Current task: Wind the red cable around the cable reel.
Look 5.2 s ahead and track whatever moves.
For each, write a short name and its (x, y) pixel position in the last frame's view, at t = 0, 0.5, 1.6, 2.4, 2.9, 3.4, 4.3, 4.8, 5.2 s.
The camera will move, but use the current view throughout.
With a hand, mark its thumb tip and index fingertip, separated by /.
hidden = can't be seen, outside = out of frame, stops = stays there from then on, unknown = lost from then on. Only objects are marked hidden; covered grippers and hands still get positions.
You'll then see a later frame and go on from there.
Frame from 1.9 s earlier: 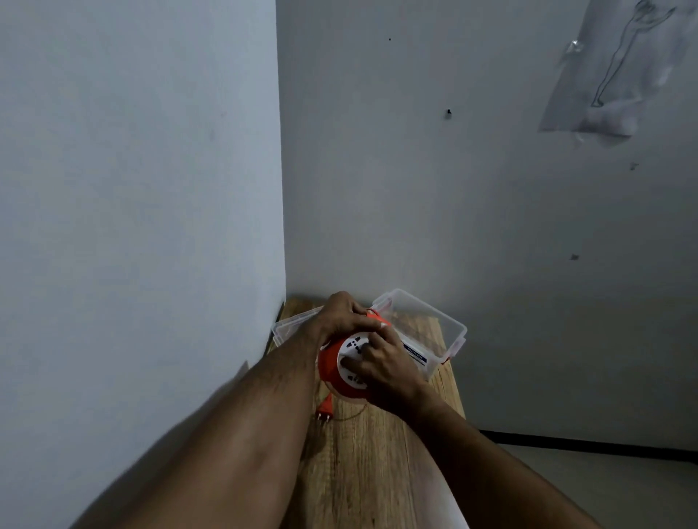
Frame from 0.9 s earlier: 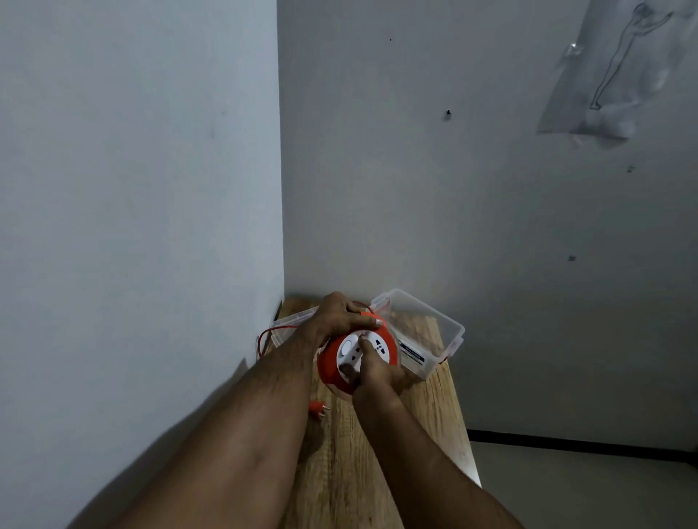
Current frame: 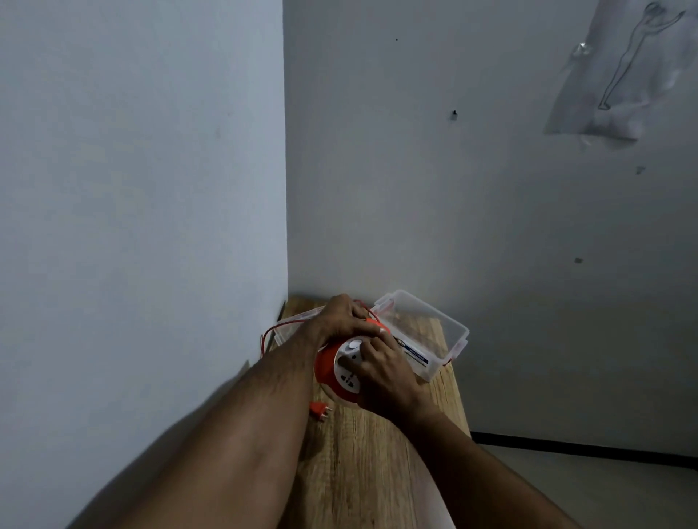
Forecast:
red and white cable reel with cord: (353, 363) (363, 353) (354, 362) (362, 356) (362, 357) (356, 359) (363, 352) stops
left hand: (383, 330)/(376, 331) (391, 325)/(378, 324) (383, 329)/(372, 332) (393, 327)/(378, 328) (390, 328)/(376, 325) (384, 324)/(369, 323) (387, 317)/(376, 316) (390, 319)/(377, 321) (379, 316)/(368, 319)
right hand: (348, 395)/(343, 356) (349, 346)/(375, 338) (362, 394)/(344, 364) (347, 354)/(371, 337) (367, 336)/(387, 365) (362, 395)/(345, 368) (349, 367)/(358, 337) (348, 361)/(362, 333) (345, 367)/(356, 337)

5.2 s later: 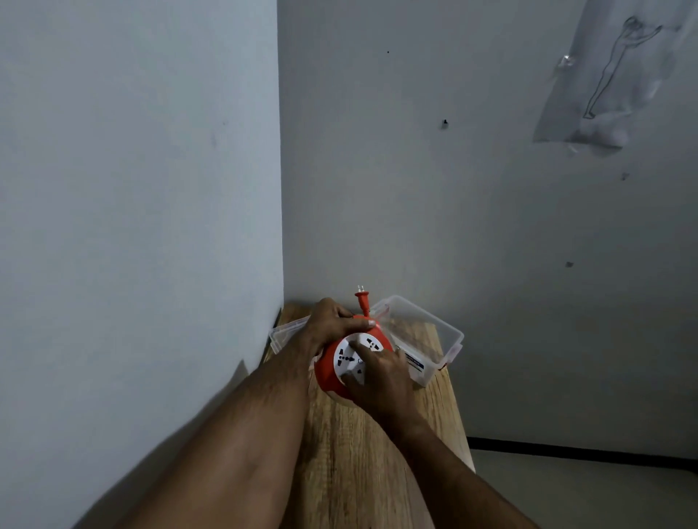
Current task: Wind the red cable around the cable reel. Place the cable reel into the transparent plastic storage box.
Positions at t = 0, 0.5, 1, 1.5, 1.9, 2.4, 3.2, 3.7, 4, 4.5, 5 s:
red and white cable reel with cord: (356, 359) (355, 372) (308, 432) (279, 489) (272, 493) (274, 491) (327, 468) stops
transparent plastic storage box: (417, 338) (417, 338) (417, 338) (417, 338) (417, 338) (417, 338) (417, 338) (411, 337) (411, 340) (410, 338) (405, 357)
left hand: (374, 322)/(363, 325) (360, 327)/(350, 334) (315, 384)/(306, 389) (283, 436)/(276, 442) (278, 444)/(271, 453) (270, 432)/(261, 444) (363, 320)/(348, 312) (388, 297)/(369, 292) (390, 300)/(385, 304) (384, 301)/(382, 305) (366, 329)/(364, 330)
right hand: (340, 373)/(351, 343) (376, 355)/(384, 343) (335, 412)/(342, 391) (313, 461)/(323, 441) (310, 466)/(320, 443) (306, 465)/(320, 442) (414, 354)/(427, 340) (442, 340)/(460, 331) (439, 343)/(457, 335) (443, 353)/(454, 331) (445, 363)/(445, 339)

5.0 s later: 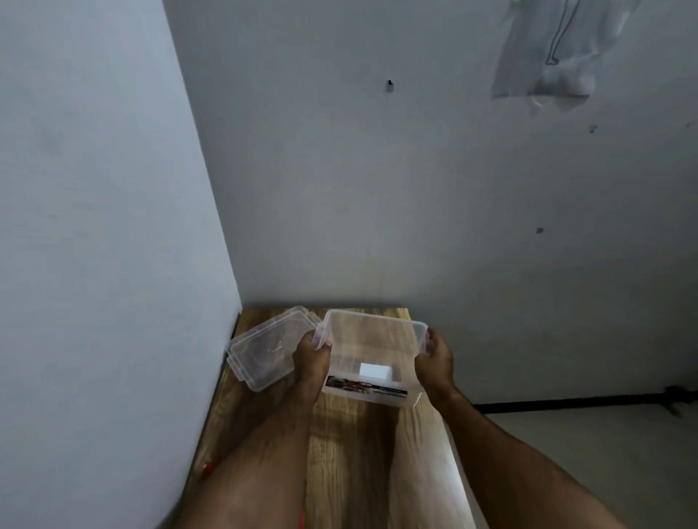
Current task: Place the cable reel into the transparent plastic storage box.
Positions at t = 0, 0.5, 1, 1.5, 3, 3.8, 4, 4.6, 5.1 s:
red and white cable reel with cord: (302, 519) (302, 519) (302, 519) (302, 519) outside (318, 394) (363, 409) (370, 450) (372, 455)
transparent plastic storage box: (373, 358) (381, 434) (384, 457) (377, 466) stops
left hand: (326, 335)/(325, 335) (326, 419)/(319, 412) (329, 435)/(311, 422) (251, 434)/(238, 421) (213, 523)/(192, 507) (297, 372)/(285, 351) (344, 391)/(337, 363) (355, 432)/(361, 401) (350, 427)/(358, 409)
right hand: (416, 361)/(414, 334) (434, 416)/(433, 386) (435, 447)/(437, 405) (370, 428)/(373, 373) (258, 513)/(267, 475) (343, 393)/(349, 352) (386, 417)/(395, 376) (375, 447)/(406, 425) (371, 430)/(388, 412)

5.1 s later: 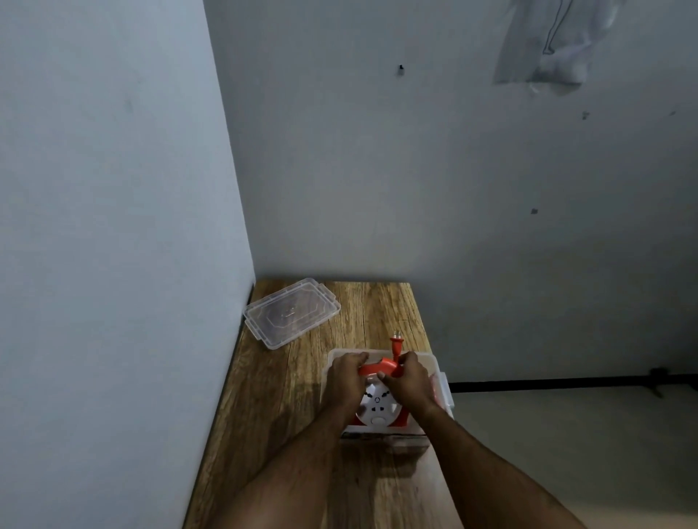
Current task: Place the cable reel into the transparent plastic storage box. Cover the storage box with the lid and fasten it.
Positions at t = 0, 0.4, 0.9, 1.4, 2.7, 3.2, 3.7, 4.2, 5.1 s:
red and white cable reel with cord: (377, 399) (373, 398) (370, 395) (370, 395) (361, 383) stops
transparent plastic lid: (291, 313) (291, 313) (291, 313) (291, 313) (291, 313) (289, 309) (288, 308) (314, 286) (374, 333)
left hand: (359, 372)/(365, 359) (374, 370)/(359, 362) (364, 376)/(355, 357) (365, 370)/(353, 350) (266, 309)/(247, 308) (263, 315)/(244, 316) (266, 309)/(242, 312) (279, 283)/(261, 275) (314, 341)/(320, 324)
right hand: (378, 375)/(392, 361) (387, 381)/(395, 383) (388, 379)/(391, 392) (388, 381)/(393, 396) (327, 298)/(334, 292) (317, 290)/(322, 292) (315, 290)/(319, 290) (353, 279)/(356, 272) (445, 349)/(435, 322)

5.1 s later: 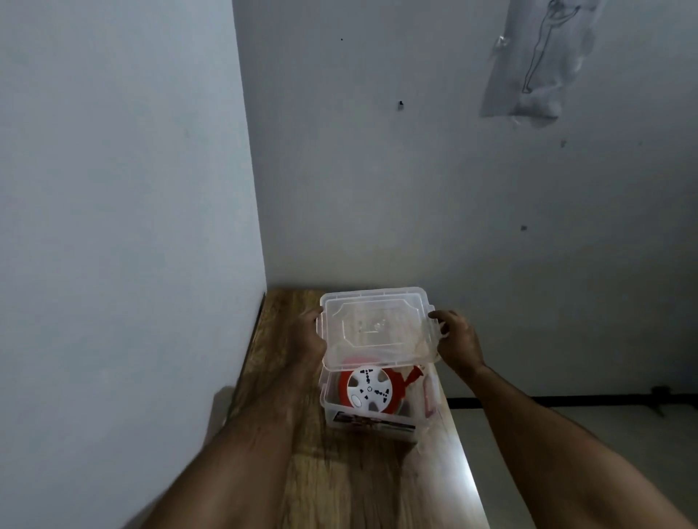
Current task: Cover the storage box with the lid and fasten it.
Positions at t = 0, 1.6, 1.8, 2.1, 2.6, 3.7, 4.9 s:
transparent plastic lid: (377, 328) (379, 378) (379, 377) (379, 378) (351, 367) stops
right hand: (442, 344)/(432, 320) (431, 377)/(435, 381) (428, 379)/(433, 382) (428, 376)/(432, 376) (394, 355)/(391, 364) (382, 342)/(389, 332) (359, 361)/(363, 338)

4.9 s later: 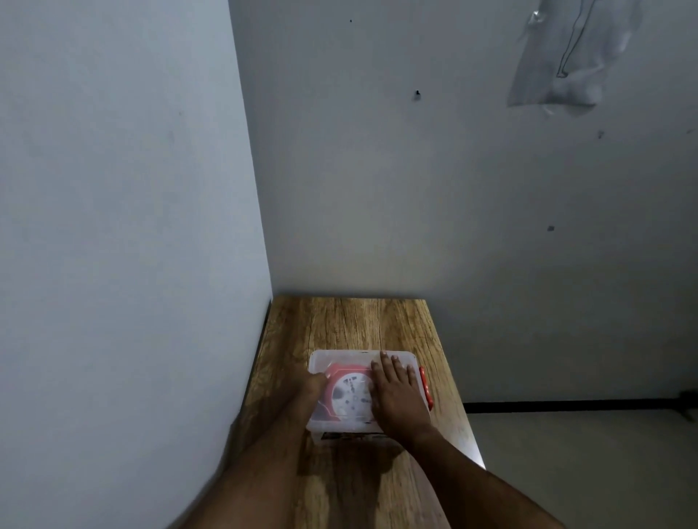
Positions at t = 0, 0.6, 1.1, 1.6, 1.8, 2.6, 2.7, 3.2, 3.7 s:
red and white cable reel with cord: (352, 395) (352, 395) (352, 395) (355, 361) (356, 336) (353, 315) (353, 315) (357, 307) (357, 306)
transparent plastic storage box: (364, 402) (364, 402) (366, 401) (364, 369) (364, 345) (359, 321) (358, 321) (359, 314) (357, 311)
transparent plastic lid: (364, 390) (366, 390) (366, 389) (364, 356) (364, 333) (359, 312) (358, 312) (359, 305) (358, 302)
left hand: (327, 374)/(314, 377) (341, 392)/(313, 379) (323, 374)/(314, 378) (327, 338)/(317, 346) (326, 321)/(318, 326) (331, 302)/(322, 310) (333, 300)/(321, 308) (359, 302)/(341, 290) (352, 306)/(341, 292)
right hand: (374, 385)/(377, 357) (373, 386)/(376, 358) (399, 371)/(404, 371) (399, 339)/(403, 342) (398, 315)/(401, 319) (388, 296)/(391, 300) (387, 297)/(396, 302) (370, 315)/(376, 297) (368, 312)/(375, 294)

